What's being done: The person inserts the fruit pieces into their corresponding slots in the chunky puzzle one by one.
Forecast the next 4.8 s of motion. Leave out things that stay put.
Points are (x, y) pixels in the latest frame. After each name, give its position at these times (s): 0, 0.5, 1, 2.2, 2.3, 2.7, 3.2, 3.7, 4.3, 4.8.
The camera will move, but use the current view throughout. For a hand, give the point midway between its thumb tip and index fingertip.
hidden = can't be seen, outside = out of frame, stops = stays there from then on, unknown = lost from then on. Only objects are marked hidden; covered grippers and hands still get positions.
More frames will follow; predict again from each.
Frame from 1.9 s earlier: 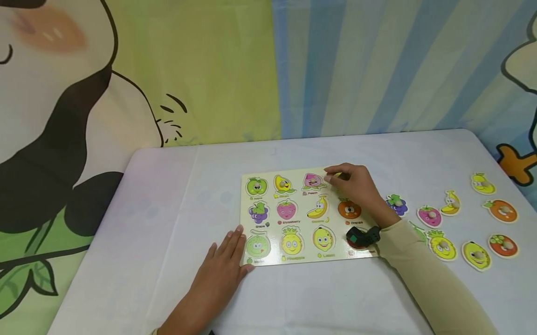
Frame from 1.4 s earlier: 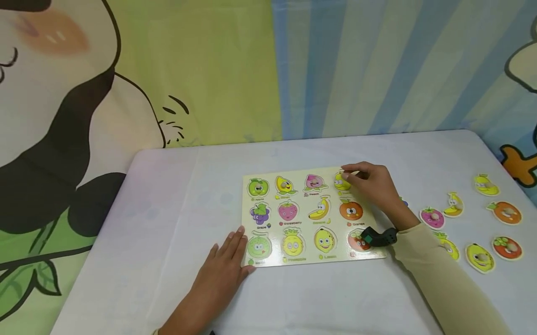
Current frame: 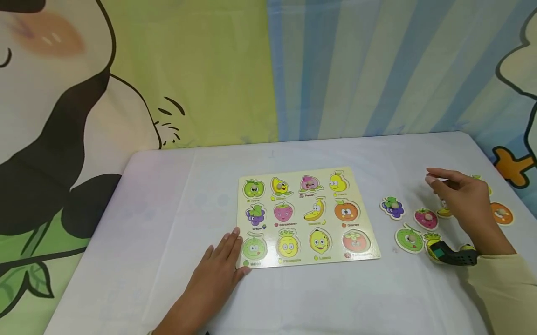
yellow pear puzzle piece: (482, 183) (482, 183) (482, 183) (476, 185) (477, 185) (478, 181) (474, 168) (449, 168) (416, 171) (397, 173)
right hand: (429, 174) (460, 171) (491, 170) (492, 184) (492, 184) (490, 181) (484, 166) (452, 166) (415, 167) (398, 169)

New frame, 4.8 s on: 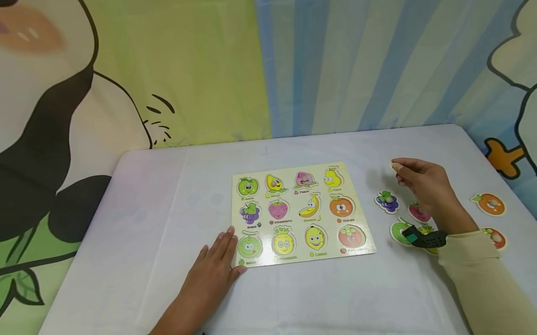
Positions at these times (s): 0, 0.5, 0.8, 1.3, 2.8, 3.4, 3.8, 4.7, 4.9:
yellow pear puzzle piece: (392, 167) (370, 170) (358, 169) (341, 174) (332, 177) stops
right hand: (392, 163) (371, 166) (359, 166) (343, 170) (334, 176) (333, 178) (333, 177) (334, 177) (341, 173)

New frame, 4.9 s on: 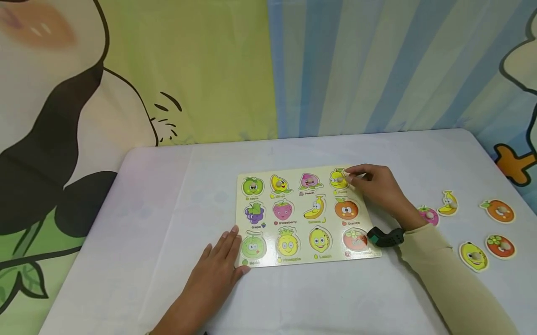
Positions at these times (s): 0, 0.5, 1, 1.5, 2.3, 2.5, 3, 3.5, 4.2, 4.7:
purple grape puzzle piece: (396, 203) (396, 203) (396, 203) (396, 203) (391, 205) (391, 204) (388, 196) (378, 194) (352, 196) (318, 203)
right hand: (347, 175) (384, 173) (393, 172) (396, 188) (393, 202) (392, 203) (389, 195) (380, 192) (353, 193) (321, 201)

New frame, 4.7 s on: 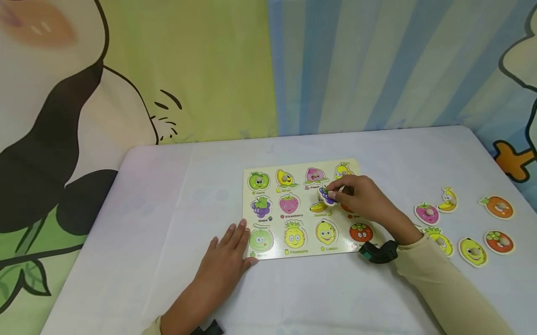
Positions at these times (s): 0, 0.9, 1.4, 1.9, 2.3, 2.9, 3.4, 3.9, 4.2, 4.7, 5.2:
purple grape puzzle piece: (328, 195) (286, 201) (270, 200) (264, 203) stops
right hand: (327, 195) (285, 199) (269, 199) (262, 202) (261, 203) (258, 206) (258, 206) (258, 206) (258, 206) (263, 202) (286, 195)

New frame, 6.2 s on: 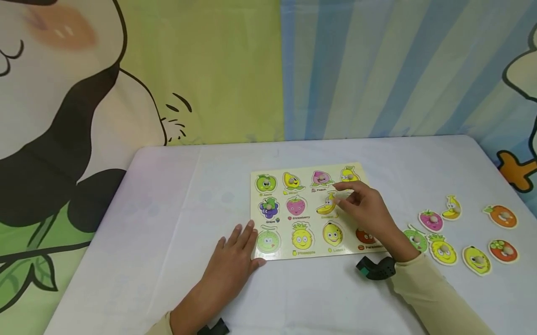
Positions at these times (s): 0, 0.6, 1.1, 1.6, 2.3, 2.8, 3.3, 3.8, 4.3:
pink strawberry puzzle piece: (430, 221) (430, 221) (430, 221) (430, 221) (430, 221) (429, 219) (429, 219) (424, 217) (402, 209)
right hand: (335, 195) (351, 193) (366, 187) (386, 191) (423, 205) (431, 215) (430, 219) (427, 216) (405, 208)

